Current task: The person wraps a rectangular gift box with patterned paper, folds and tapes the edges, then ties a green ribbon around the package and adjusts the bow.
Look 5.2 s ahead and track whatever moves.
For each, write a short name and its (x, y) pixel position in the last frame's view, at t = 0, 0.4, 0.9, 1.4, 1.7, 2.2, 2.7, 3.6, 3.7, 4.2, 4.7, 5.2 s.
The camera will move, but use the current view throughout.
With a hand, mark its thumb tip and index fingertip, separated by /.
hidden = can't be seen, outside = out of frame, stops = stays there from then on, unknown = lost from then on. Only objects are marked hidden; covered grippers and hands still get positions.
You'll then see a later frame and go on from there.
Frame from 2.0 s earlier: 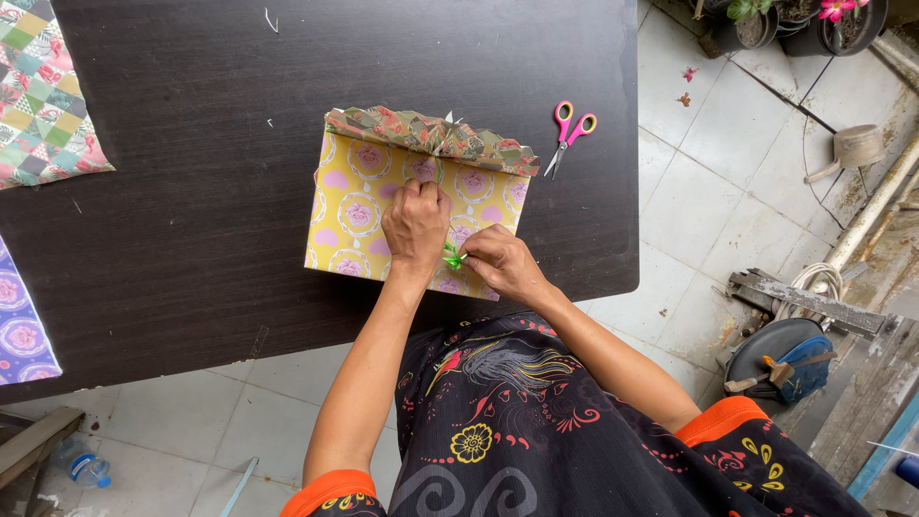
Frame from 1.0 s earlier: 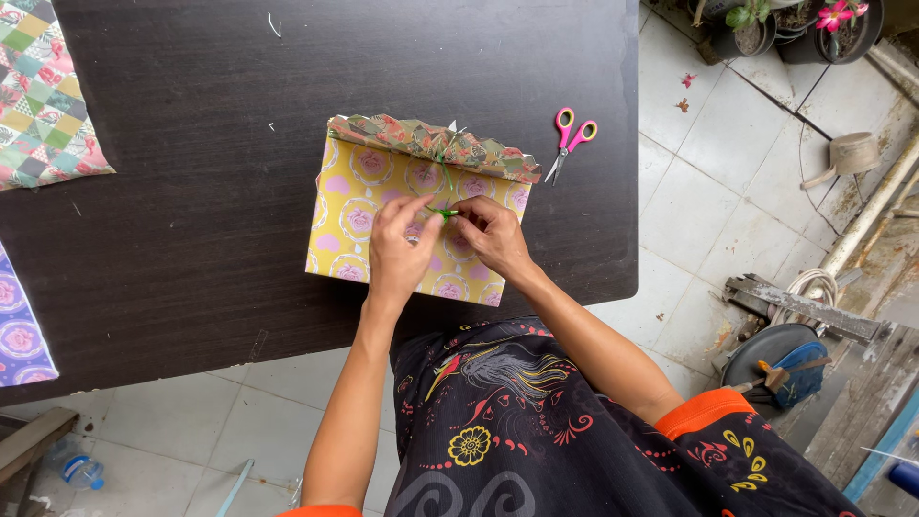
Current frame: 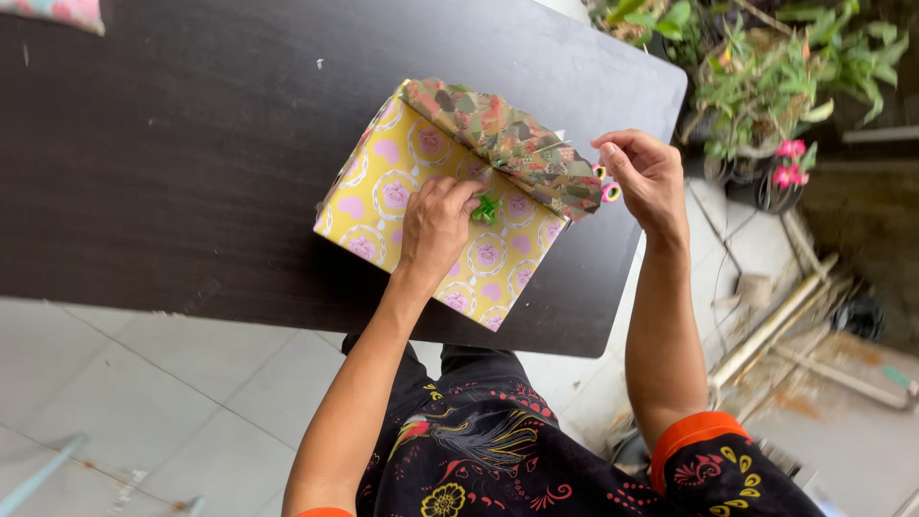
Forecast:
green ribbon bow: (485, 210) (479, 211) (479, 239) (419, 251) (392, 264) (417, 270) (442, 242) (464, 234) (466, 228) (435, 255) (372, 283) (350, 276)
left hand: (477, 200)/(480, 184) (484, 237)/(466, 217) (582, 282)/(581, 274) (570, 264)/(571, 254) (518, 257)/(510, 244) (473, 231)/(469, 209) (528, 208)/(511, 206) (472, 237)/(451, 237) (473, 235)/(447, 227) (439, 266)/(420, 246) (371, 288)/(361, 272) (352, 272)/(339, 261)
right hand: (603, 147)/(595, 144) (564, 152)/(550, 136) (558, 161)/(542, 139) (489, 203)/(485, 200) (440, 240)/(438, 231) (450, 229)/(445, 224) (490, 212)/(471, 195) (521, 164)/(509, 175) (528, 150)/(516, 169) (472, 232)/(456, 215) (414, 214)/(410, 210) (408, 244)/(373, 205)

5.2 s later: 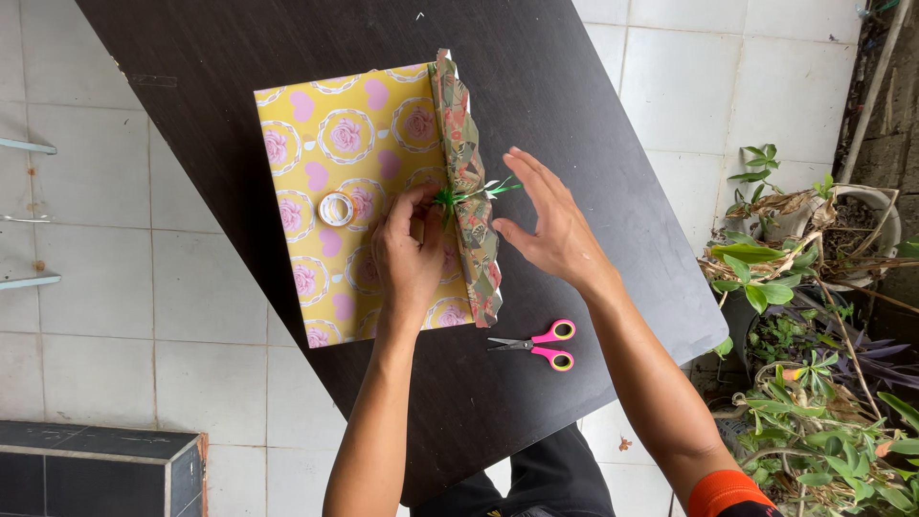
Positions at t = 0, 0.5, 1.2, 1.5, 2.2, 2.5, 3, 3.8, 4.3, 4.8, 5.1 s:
green ribbon bow: (449, 200) (480, 199) (500, 181) (498, 180) (495, 178) (517, 179) (436, 187) (435, 192) (433, 198) (401, 202) (401, 202)
left hand: (434, 209)/(434, 188) (479, 219)/(476, 188) (516, 213)/(505, 165) (510, 210)/(506, 166) (508, 206)/(504, 158) (490, 249)/(480, 227) (565, 309)/(546, 279) (462, 186)/(480, 175) (474, 211)/(490, 203) (482, 256)/(483, 243) (473, 355)/(474, 341)
right hand: (502, 226)/(507, 163) (570, 210)/(559, 197) (597, 194)/(580, 185) (586, 193)/(571, 184) (574, 192)/(561, 185) (565, 192)/(552, 186) (495, 199)/(487, 207) (492, 208)/(486, 212) (501, 202)/(495, 206) (540, 199)/(527, 172) (471, 213)/(468, 181)

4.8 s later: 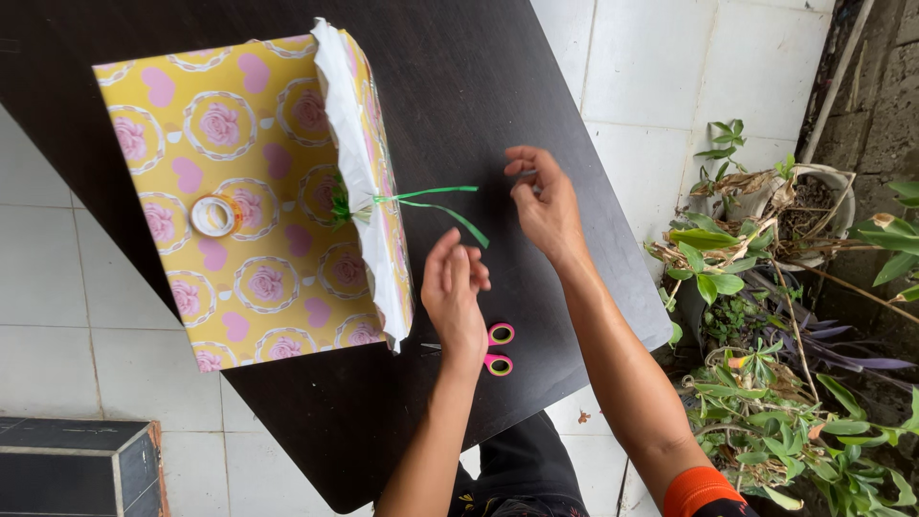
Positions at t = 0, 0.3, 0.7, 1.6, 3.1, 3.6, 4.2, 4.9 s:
green ribbon bow: (345, 204) (345, 204) (408, 215) (453, 238) (446, 287) (451, 284) (443, 278) (440, 257)
left hand: (458, 250)/(460, 234) (453, 353)/(454, 339) (460, 367)/(466, 357) (446, 375)/(413, 350) (436, 259)/(456, 252) (448, 265)/(458, 254) (436, 261)/(452, 246) (460, 286)/(445, 267)
right hand: (521, 185)/(507, 154) (441, 209)/(437, 171) (466, 227)/(453, 208) (519, 229)/(500, 200) (548, 228)/(534, 197) (552, 233)/(537, 202) (541, 248)/(524, 220) (536, 250)/(520, 224)

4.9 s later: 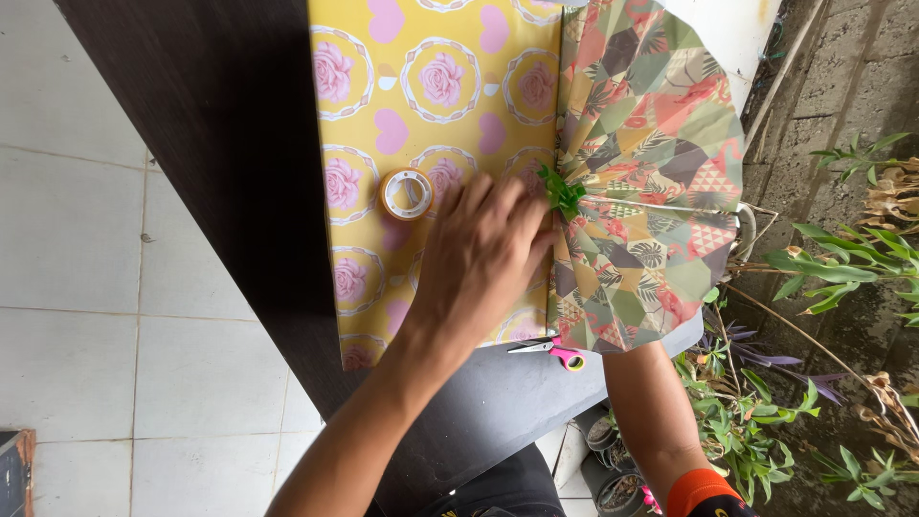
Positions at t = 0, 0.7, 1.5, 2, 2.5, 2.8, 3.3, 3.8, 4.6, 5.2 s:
wrapped gift box with paper fan: (485, 169) (484, 207) (414, 193) (407, 234) (378, 176) (405, 129) (426, 84) (447, 75) outside outside
green ribbon bow: (561, 194) (587, 238) (536, 229) (477, 310) (457, 262) (357, 147) (354, 14) hidden (902, 83) (902, 83)
small tape roll: (406, 194) hidden hidden hidden hidden hidden hidden (276, 329) (324, 355) (473, 456)
left hand: (552, 233)/(540, 210) (314, 290)/(315, 254) (304, 317)/(308, 300) (307, 295)/(279, 263) (379, 345)/(349, 290) (350, 278)/(325, 240) (329, 251)/(322, 242) (290, 305)/(289, 283) (324, 380)/(336, 307) outside/(475, 401)
right hand: (603, 204)/(583, 176) (592, 187)/(568, 161) (541, 198)/(530, 173) (549, 248)/(553, 258) (538, 220)/(543, 230) (517, 179)/(523, 192) (519, 129)/(523, 152) (563, 120)/(546, 142) (559, 160)/(540, 173) outside/(530, 497)

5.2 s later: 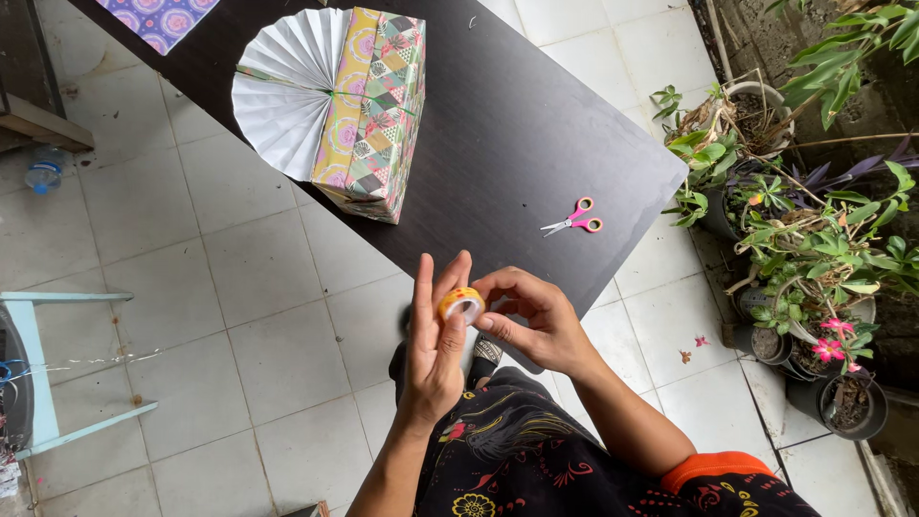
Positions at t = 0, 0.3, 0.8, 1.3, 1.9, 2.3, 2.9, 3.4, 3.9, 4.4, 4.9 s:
small tape roll: (461, 306) (483, 321) (479, 339) (460, 330) (427, 329) (427, 321) (473, 275) (524, 239) (555, 221) (552, 223) (543, 233)
pink-handled scissors: (573, 221) (573, 221) (573, 221) (573, 221) (573, 221) (573, 221) (573, 221) (573, 221) (633, 183) (618, 210) (596, 232)
left hand: (453, 314)/(428, 256) (472, 331)/(467, 296) (483, 363)/(476, 327) (467, 362)/(474, 343) (430, 368)/(441, 356) (411, 321)/(412, 289) (474, 306)/(487, 281) (526, 228)/(530, 222) (559, 230)/(559, 218) (557, 233)/(556, 219) (548, 245)/(548, 231)
right hand: (482, 322)/(476, 301) (493, 351)/(499, 324) (496, 353)/(495, 316) (485, 356)/(495, 333) (457, 348)/(468, 343) (461, 347)/(458, 347) (483, 311)/(480, 309) (576, 250)/(583, 235) (603, 235)/(598, 211) (604, 253)/(592, 238) (600, 263)/(583, 252)

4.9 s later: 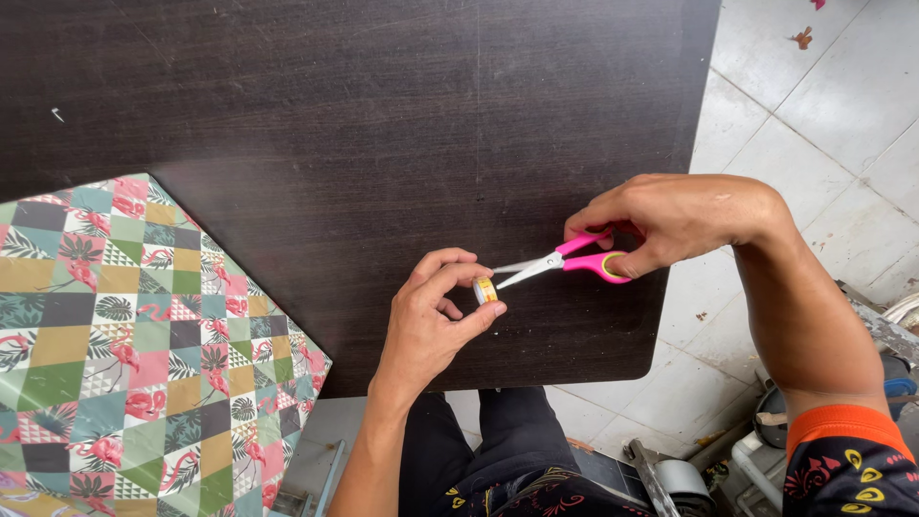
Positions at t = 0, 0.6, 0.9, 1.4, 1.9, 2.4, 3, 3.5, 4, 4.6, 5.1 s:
wrapped gift box with paper fan: (144, 359) (144, 359) (144, 359) (144, 359) (144, 359) (144, 359) (144, 359) (144, 359) (144, 359) (144, 359) (246, 343)
green ribbon bow: outside outside outside outside outside outside outside outside (234, 327) (216, 275) hidden
small tape roll: (485, 292) (490, 295) (489, 298) (454, 275) (449, 341) hidden hidden hidden hidden hidden hidden
pink-handled scissors: (557, 260) (546, 264) (543, 267) (526, 211) stops
left hand: (504, 307)/(491, 276) (506, 312)/(493, 277) (506, 312)/(493, 277) (475, 280)/(454, 246) (463, 364)/(446, 334) outside outside (157, 432)/(155, 418) (204, 342)/(221, 331) (259, 310)/(260, 300) (224, 300)/(234, 305)
right hand: (601, 275)/(570, 250) (591, 283)/(567, 267) (582, 281)/(554, 269) (573, 218)/(532, 187) (457, 375)/(429, 338) outside outside outside outside outside outside

